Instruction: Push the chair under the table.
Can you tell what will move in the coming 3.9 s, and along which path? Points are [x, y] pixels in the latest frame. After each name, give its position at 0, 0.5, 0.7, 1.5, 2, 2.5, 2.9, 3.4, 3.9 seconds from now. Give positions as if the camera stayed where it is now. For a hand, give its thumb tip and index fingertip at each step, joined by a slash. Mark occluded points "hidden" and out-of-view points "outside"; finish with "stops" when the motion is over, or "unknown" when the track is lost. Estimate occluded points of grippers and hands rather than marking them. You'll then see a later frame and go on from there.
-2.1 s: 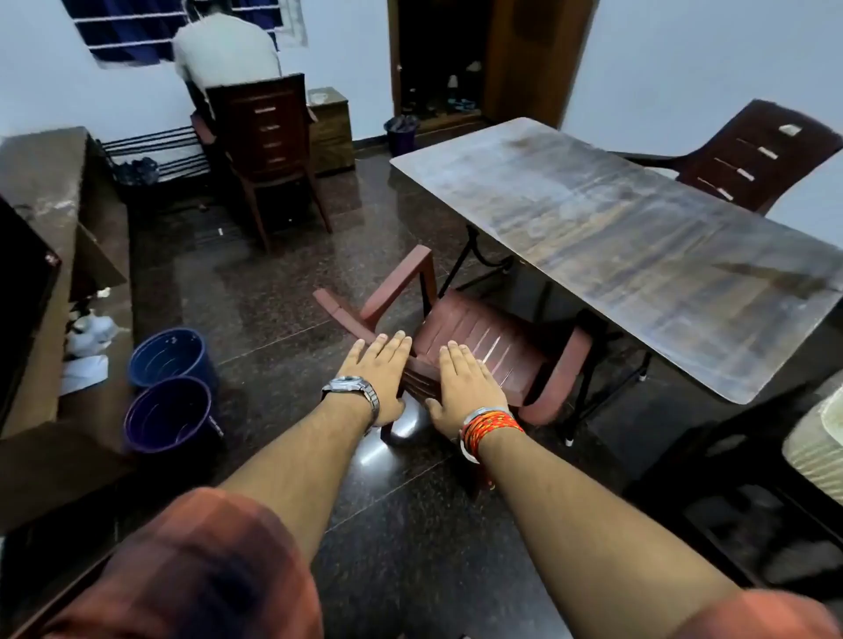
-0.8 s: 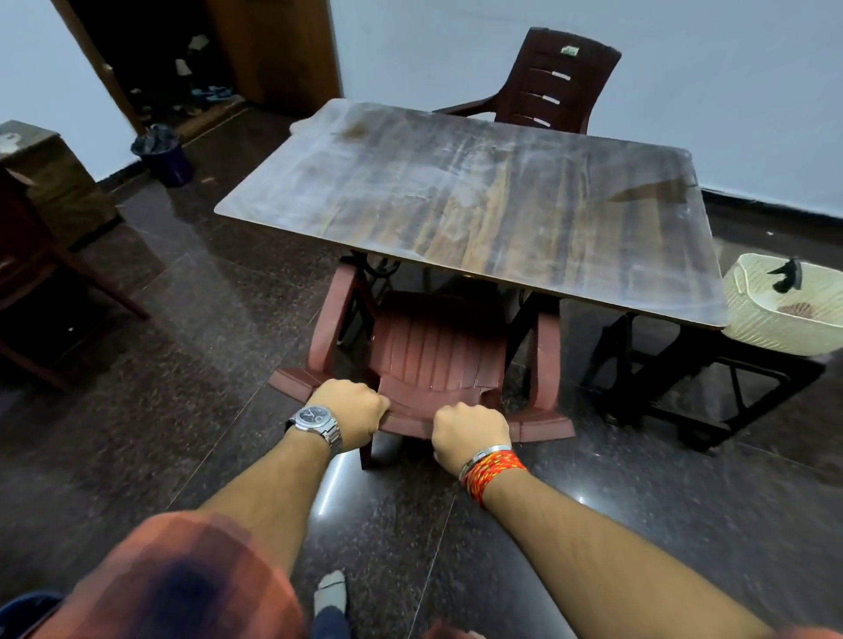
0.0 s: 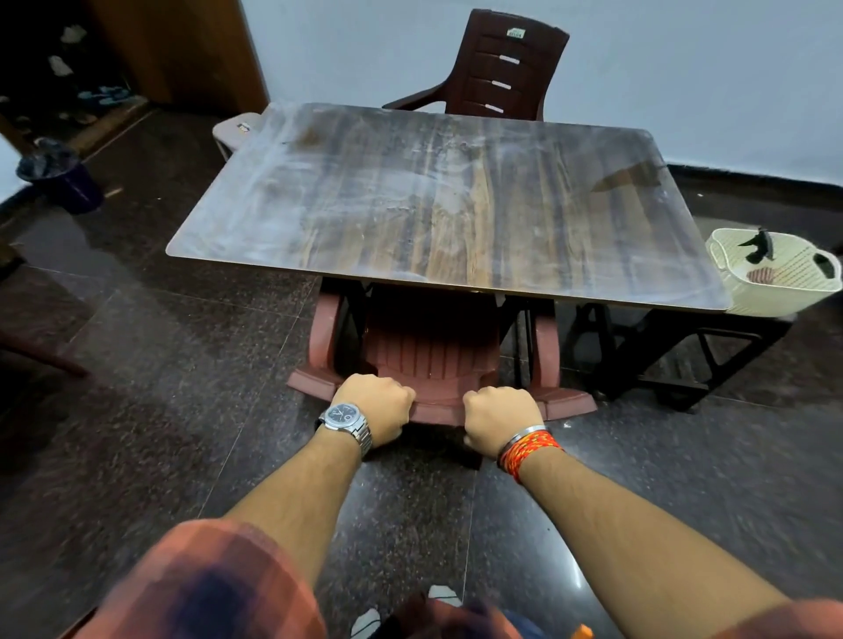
maroon plastic armchair: [432, 364] [435, 367] [436, 370] [463, 68] stops
left hand: [395, 406]/[399, 401] [395, 412]/[397, 404] [396, 419]/[397, 410] [129, 276]/[116, 253] [61, 175]/[37, 145] [98, 98]/[86, 76] [139, 62]/[140, 42] outside outside
right hand: [466, 418]/[475, 402] [467, 422]/[474, 406] [458, 428]/[470, 405] [192, 294]/[201, 249] [107, 172]/[123, 140] [129, 103]/[152, 84] [158, 69]/[183, 54] [251, 7]/outside outside

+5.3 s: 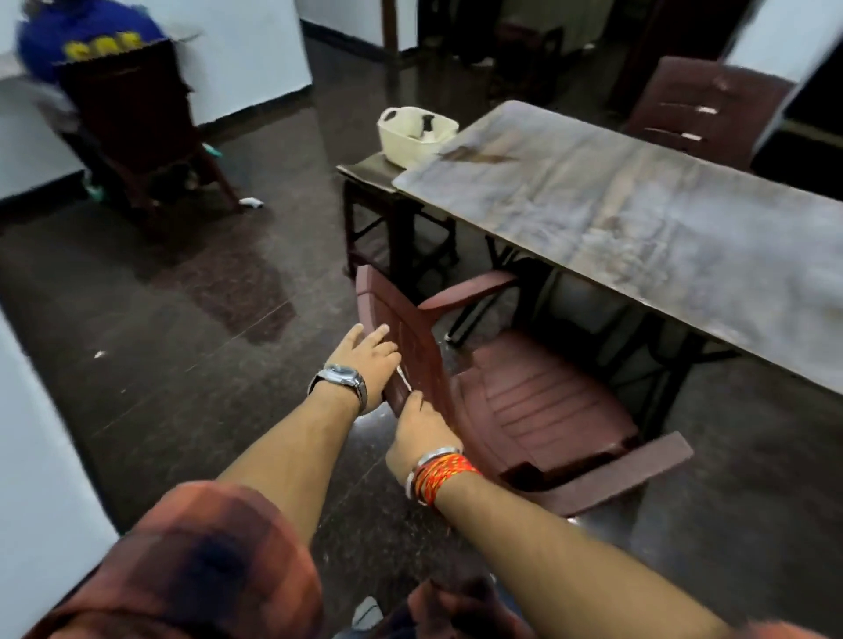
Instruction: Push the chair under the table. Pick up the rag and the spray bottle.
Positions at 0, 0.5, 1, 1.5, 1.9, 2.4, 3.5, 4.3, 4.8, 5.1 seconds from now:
maroon plastic armchair with sticker: [507, 402] [519, 398] [542, 389] [543, 384] [562, 364] [561, 366] [537, 393] stops
left hand: [380, 380]/[399, 348] [421, 368]/[425, 362] [488, 425]/[498, 414] [493, 398]/[499, 396] [528, 369]/[537, 364] [524, 378]/[533, 369] [514, 324]/[505, 289] [364, 164]/[357, 131] [365, 113]/[359, 85] [370, 108]/[369, 86]
right hand: [397, 441]/[419, 395] [459, 418]/[458, 408] [571, 488]/[581, 460] [582, 445]/[576, 439] [615, 401]/[610, 400] [609, 413]/[610, 407] [524, 319]/[538, 293] [379, 167]/[401, 137] [383, 118]/[402, 96] [387, 110]/[406, 93]

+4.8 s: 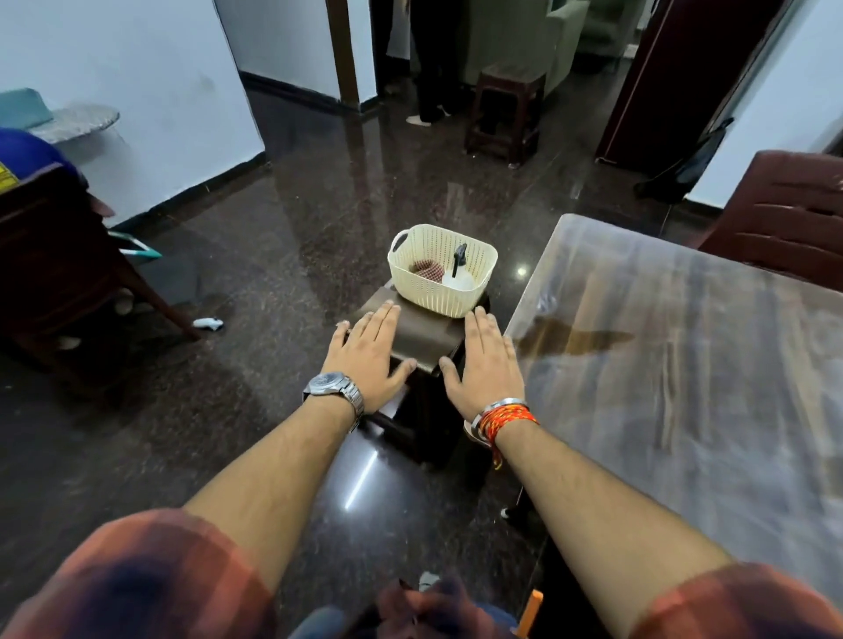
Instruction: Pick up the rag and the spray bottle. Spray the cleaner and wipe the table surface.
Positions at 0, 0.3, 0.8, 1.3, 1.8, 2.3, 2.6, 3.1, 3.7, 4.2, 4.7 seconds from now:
red checkered rag: [425, 270] [425, 270] [425, 270] [425, 270] [428, 270] [433, 248] [453, 233] [528, 268] [590, 306] [606, 300] [608, 288]
white spray bottle with black nozzle: [457, 275] [457, 275] [457, 275] [457, 275] [456, 264] [449, 232] [462, 233] [531, 334] [665, 399] [672, 381] [669, 381]
left hand: [413, 356]/[394, 301] [401, 307]/[391, 263] [391, 259]/[392, 229] [417, 257]/[416, 242] [413, 285]/[420, 283] [434, 244]/[431, 238] [460, 228]/[453, 225] [546, 255]/[532, 257] [598, 291]/[593, 290] [613, 285]/[607, 286] [609, 271]/[609, 268]
right hand: [445, 358]/[471, 310] [430, 307]/[456, 273] [417, 263]/[448, 252] [442, 260]/[467, 265] [460, 262]/[457, 266] [456, 210]/[470, 212] [471, 215]/[495, 207] [568, 296]/[571, 289] [695, 337]/[692, 340] [691, 313]/[685, 320] [658, 311]/[657, 317]

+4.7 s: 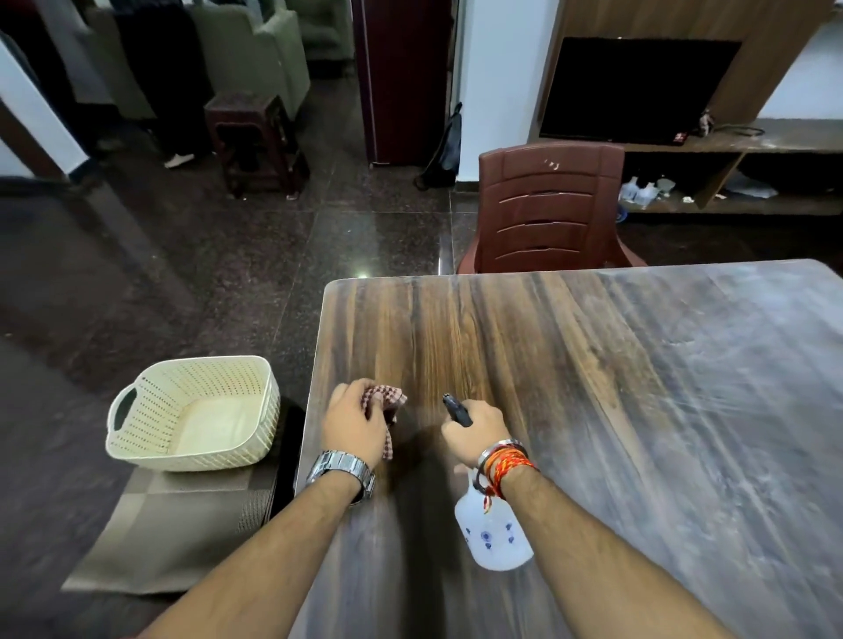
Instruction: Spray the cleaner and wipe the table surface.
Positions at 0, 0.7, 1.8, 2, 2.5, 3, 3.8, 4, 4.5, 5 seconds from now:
red checkered rag: [385, 408] [385, 424] [413, 289] [483, 286] [444, 306] [360, 365] [327, 440] [368, 442] [330, 543] [321, 625]
white spray bottle with black nozzle: [489, 511] [490, 497] [510, 374] [543, 392] [555, 418] [561, 470] [530, 540] [529, 574] outside outside
left hand: [374, 393]/[375, 384] [422, 440]/[406, 406] [443, 291]/[430, 274] [506, 291]/[497, 273] [477, 317]/[462, 299] [404, 375]/[381, 353] [365, 453]/[337, 426] [412, 468]/[390, 433] [381, 564]/[349, 523] [387, 637]/[348, 596]
right hand: [445, 422]/[449, 425] [450, 413]/[453, 419] [511, 308]/[512, 313] [544, 321]/[545, 331] [550, 341]/[551, 351] [545, 387]/[548, 400] [511, 455]/[515, 456] [522, 485]/[523, 485] [529, 589]/[526, 586] outside

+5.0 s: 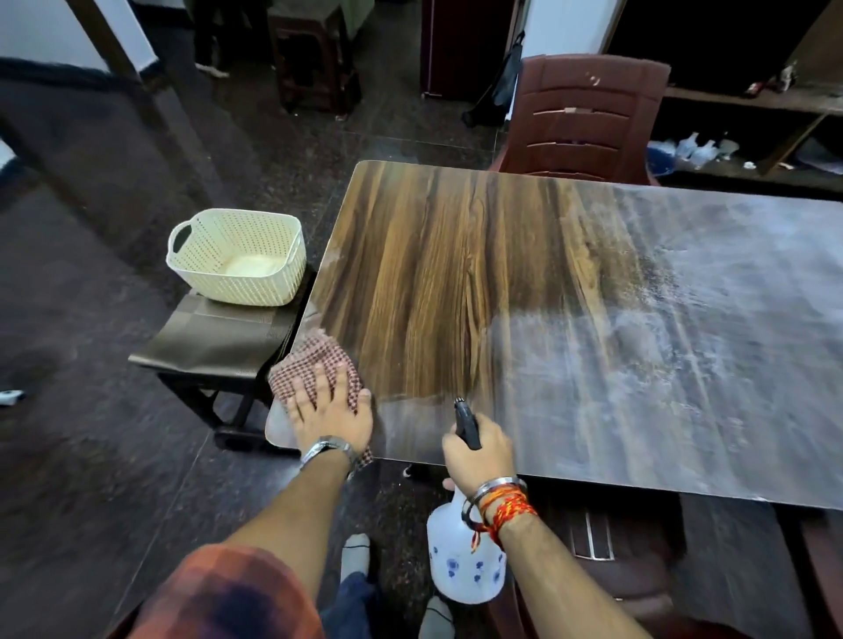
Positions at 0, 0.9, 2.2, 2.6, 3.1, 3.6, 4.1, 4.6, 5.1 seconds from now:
red checkered rag: [316, 377] [319, 339] [419, 317] [577, 419] [643, 429] [645, 442] [674, 433] [796, 445] [701, 443]
white spray bottle with black nozzle: [466, 531] [469, 460] [607, 516] outside outside outside outside outside outside
left hand: [364, 390]/[339, 362] [352, 351]/[328, 328] [455, 341]/[437, 312] [617, 460]/[603, 418] [688, 472]/[671, 428] [687, 468]/[658, 428] [723, 446]/[684, 413] [834, 457]/[788, 428] [724, 422]/[683, 417]
right hand: [451, 438]/[450, 437] [451, 378]/[458, 380] [615, 423]/[612, 428] [712, 530]/[724, 545] [801, 549]/[786, 541] outside outside outside outside

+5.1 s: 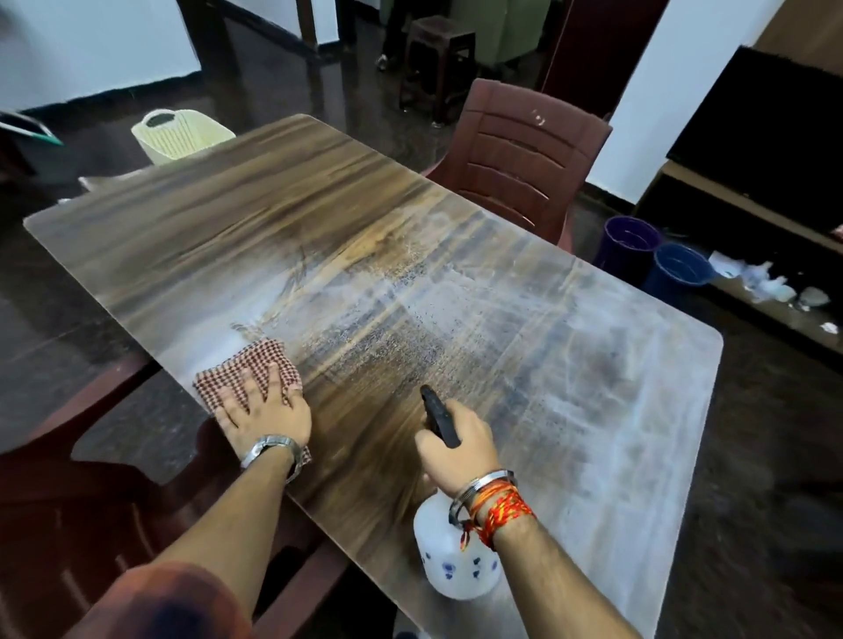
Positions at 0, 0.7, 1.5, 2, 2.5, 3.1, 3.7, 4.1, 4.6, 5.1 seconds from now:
red checkered rag: [249, 382] [468, 314] [503, 414] [434, 577] [592, 528] outside [545, 595] [542, 604] [628, 421] [627, 493]
white spray bottle with black nozzle: [456, 527] [548, 419] [654, 460] [687, 493] [773, 470] [771, 503] [765, 479] [771, 478] [766, 387] [751, 340]
left hand: [294, 386]/[270, 364] [490, 334]/[483, 310] [541, 431]/[512, 403] [476, 544]/[429, 545] [623, 517]/[580, 507] outside [575, 556]/[529, 567] [578, 565]/[531, 580] [668, 409]/[620, 400] [634, 451]/[602, 471]
right hand: [422, 432]/[432, 435] [515, 353]/[516, 355] [585, 403]/[580, 402] [616, 451]/[604, 447] [712, 458]/[689, 457] [709, 502]/[689, 495] [693, 463]/[681, 461] [698, 454]/[688, 454] [714, 359]/[699, 360] [698, 323]/[700, 320]

